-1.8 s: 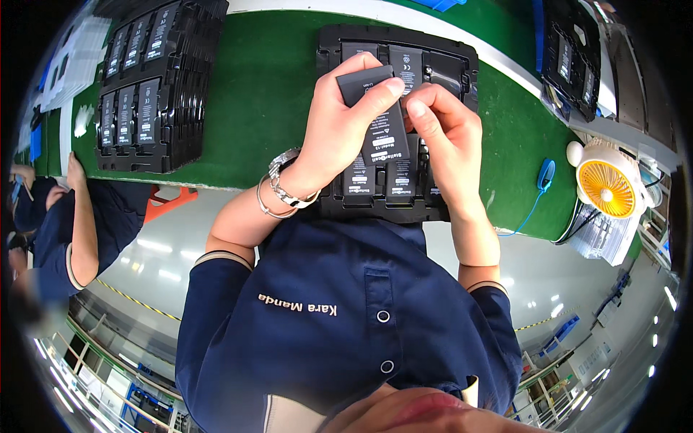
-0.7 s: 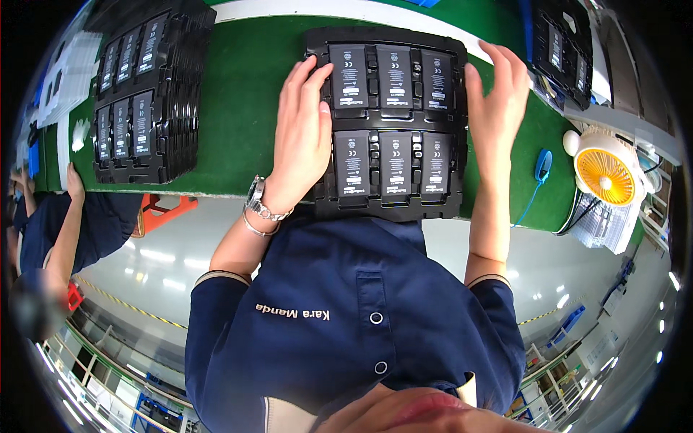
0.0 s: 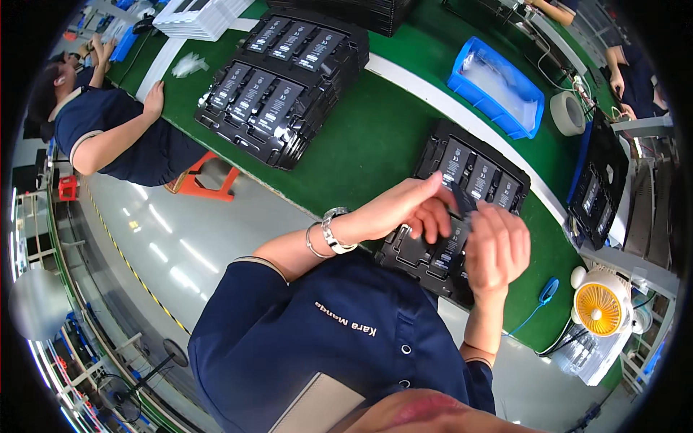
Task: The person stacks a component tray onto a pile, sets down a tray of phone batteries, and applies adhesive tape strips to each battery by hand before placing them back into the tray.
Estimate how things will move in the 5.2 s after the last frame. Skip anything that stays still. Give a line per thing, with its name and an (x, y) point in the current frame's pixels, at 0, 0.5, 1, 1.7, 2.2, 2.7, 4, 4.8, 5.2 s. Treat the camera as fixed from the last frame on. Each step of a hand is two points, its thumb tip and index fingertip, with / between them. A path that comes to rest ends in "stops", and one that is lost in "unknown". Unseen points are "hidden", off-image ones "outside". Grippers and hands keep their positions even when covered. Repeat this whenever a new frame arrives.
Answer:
black phone battery: (462, 201) (434, 190) (435, 194) (437, 204) (437, 218) (423, 229) (427, 243) stops
black phone battery: (449, 249) (449, 249) (449, 249) (449, 249) (449, 249) (451, 243) (435, 206) (448, 227) (461, 243)
left hand: (443, 179)/(451, 214) (446, 160)/(450, 176) (451, 174)/(450, 179) (454, 184)/(450, 191) (456, 198)/(450, 205) (426, 214)/(433, 199) (453, 196)/(443, 200) (450, 201)/(453, 202) (462, 222)/(471, 210)
right hand: (475, 226)/(478, 215) (447, 222)/(459, 194) (451, 219)/(458, 204) (468, 211)/(458, 211) (459, 215)/(452, 224) (450, 266)/(461, 237) (458, 225)/(458, 217) (468, 258)/(482, 236) (502, 265)/(509, 257)

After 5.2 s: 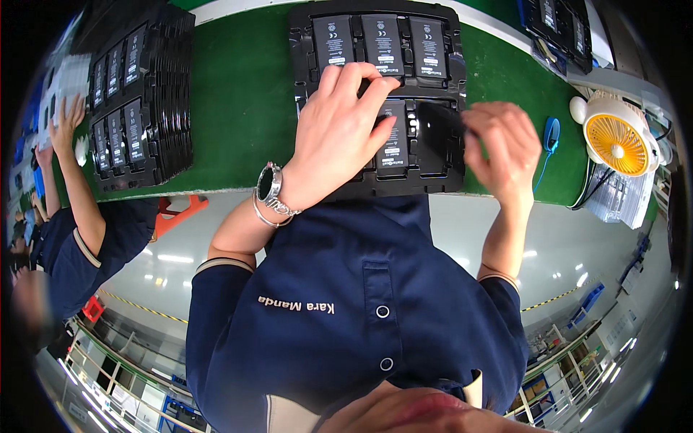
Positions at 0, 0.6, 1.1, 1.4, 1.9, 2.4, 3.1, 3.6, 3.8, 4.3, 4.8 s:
black plastic battery tray: (381, 93) (381, 93) (381, 93) (381, 93) (381, 93) (381, 93) (149, 86) (122, 112) (120, 106) stops
black phone battery: (429, 49) (429, 49) (429, 49) (429, 49) (429, 49) (429, 49) (182, 5) (136, 64) (131, 60) stops
black phone battery: (331, 167) (331, 167) (331, 167) (331, 167) (331, 167) (331, 167) (111, 163) (98, 151) stops
black phone battery: (392, 135) (377, 156) (377, 156) (377, 156) (377, 156) (377, 156) (144, 139) (114, 148) (113, 146) stops
black phone battery: (442, 128) (340, 109) (340, 115) (343, 120) (351, 129) (438, 132) (192, 112) (133, 143) (133, 136) stops
black phone battery: hidden hidden hidden hidden hidden hidden (335, 50) (335, 50) (335, 50) (333, 46) (371, 57)
left hand: (389, 106)/(390, 87) (356, 75)/(357, 83) (360, 86)/(356, 94) (357, 87)/(354, 98) (368, 97)/(364, 100) (311, 115)/(291, 81) (100, 142)/(95, 112) (99, 138)/(90, 128) (97, 140)/(88, 133) stops
right hand: (472, 132)/(474, 119) (378, 135)/(376, 107) (377, 122)/(379, 110) (385, 104)/(376, 112) (385, 106)/(379, 93) (452, 121)/(449, 97) (489, 100)/(482, 84) (408, 72)/(402, 60) (365, 74)/(355, 55) (341, 68)/(330, 40) (403, 69)/(392, 55)

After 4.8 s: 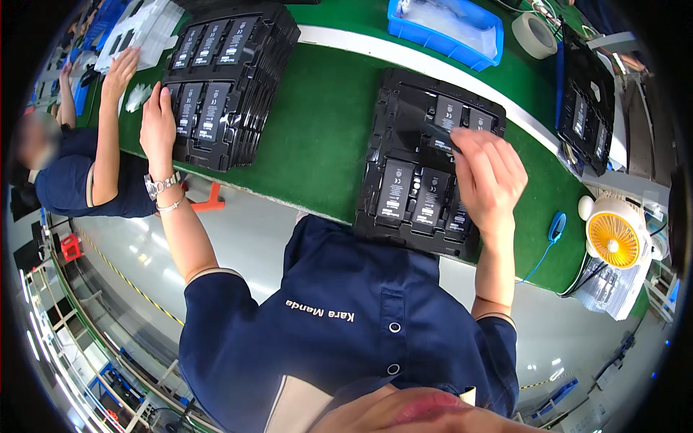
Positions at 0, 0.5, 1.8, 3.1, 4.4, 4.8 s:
black phone battery: (442, 135) (436, 167) (397, 159) (412, 174) (413, 107) (413, 107)
black phone battery: (447, 117) (447, 117) (447, 117) (447, 117) (414, 147) (408, 153)
right hand: (461, 151)/(459, 139) (464, 188)/(465, 173) (420, 181)/(427, 162) (438, 165)/(432, 175) (436, 171)/(441, 151) (428, 172)/(435, 156)

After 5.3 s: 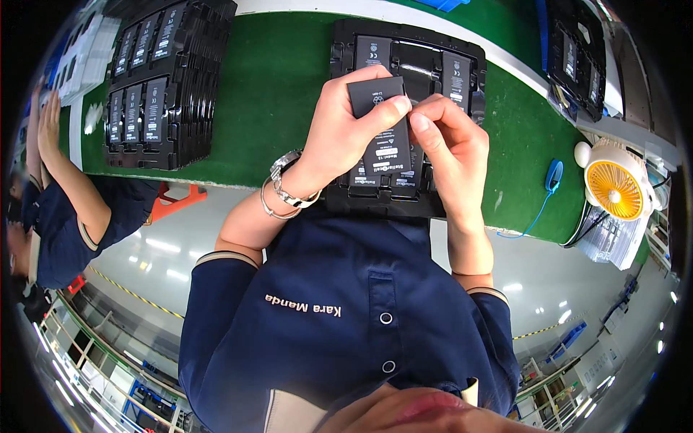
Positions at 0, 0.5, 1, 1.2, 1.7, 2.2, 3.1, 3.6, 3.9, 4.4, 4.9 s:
black phone battery: (381, 126) (432, 83) (416, 75) stops
black phone battery: (456, 79) (456, 79) (456, 79) (453, 88) (384, 158) (369, 128) (377, 121) (386, 130) stops
left hand: (404, 107)/(397, 110) (386, 80)/(387, 52) (398, 133)/(383, 85) (406, 120)/(397, 82) (415, 86)/(424, 86) (401, 86)/(402, 75) (397, 100)/(389, 105) (399, 112)/(394, 118) (401, 113)/(391, 119) (403, 112)/(397, 118) (401, 115)/(397, 119)
right hand: (411, 118)/(409, 127) (446, 72)/(443, 47) (463, 115)/(464, 67) (466, 111)/(463, 75) (418, 146)/(413, 117) (419, 128)/(418, 103) (404, 140)/(412, 118) (409, 129)/(413, 127) (411, 130)/(412, 127) (411, 121)/(407, 130) (410, 123)/(403, 130)

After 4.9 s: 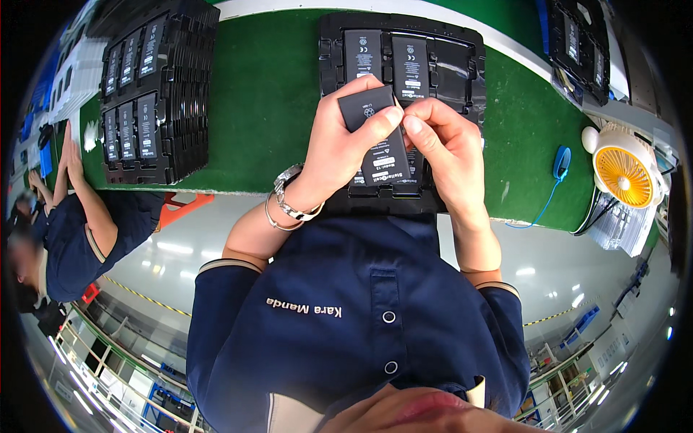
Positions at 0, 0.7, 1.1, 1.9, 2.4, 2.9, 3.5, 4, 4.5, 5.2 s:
black phone battery: (375, 135) (377, 145) (377, 142) (377, 137) (467, 70) (452, 71) stops
black phone battery: (361, 182) (361, 182) (361, 182) (361, 182) (361, 182) (362, 168) (363, 151) (342, 121) (347, 126) (361, 138)
left hand: (396, 112)/(392, 116) (393, 112)/(394, 117) (400, 118)/(398, 118) (397, 112)/(390, 105) (351, 90)/(360, 67) (403, 147)/(415, 101) (297, 91)/(319, 83) (355, 84)/(365, 91) (369, 94)/(368, 100) (385, 110)/(381, 107)
right hand: (406, 120)/(400, 127) (400, 124)/(405, 131) (406, 136)/(413, 137) (425, 116)/(419, 108) (482, 55)/(476, 37) (462, 90)/(467, 69) (371, 180)/(364, 155) (395, 164)/(388, 135) (386, 146)/(387, 119) (405, 125)/(399, 125)

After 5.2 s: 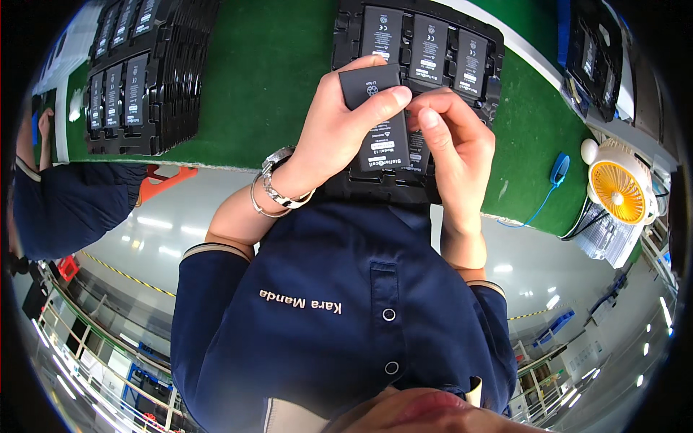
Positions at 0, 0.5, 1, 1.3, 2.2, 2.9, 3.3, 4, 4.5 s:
black phone battery: (376, 118) (380, 124) (364, 126) (364, 132) hidden (368, 161) (368, 161) (368, 161) hidden
black phone battery: (418, 152) (418, 152) (418, 152) (415, 143) (386, 158) (437, 121) (374, 111) (378, 123) (386, 131)
left hand: (403, 92)/(397, 89) (408, 106)/(405, 90) (366, 75)/(374, 86) (367, 103)/(360, 102) (400, 122)/(402, 119) (399, 101)/(407, 131) (398, 84)/(397, 86) (409, 104)/(393, 109) (411, 116)/(401, 116)
right hand: (422, 111)/(414, 110) (413, 117)/(414, 119) (424, 134)/(430, 116) (424, 169)/(421, 124) (413, 142)/(405, 150) (444, 148)/(453, 133) (414, 139)/(417, 110) (415, 135)/(418, 123) (416, 129)/(425, 124)

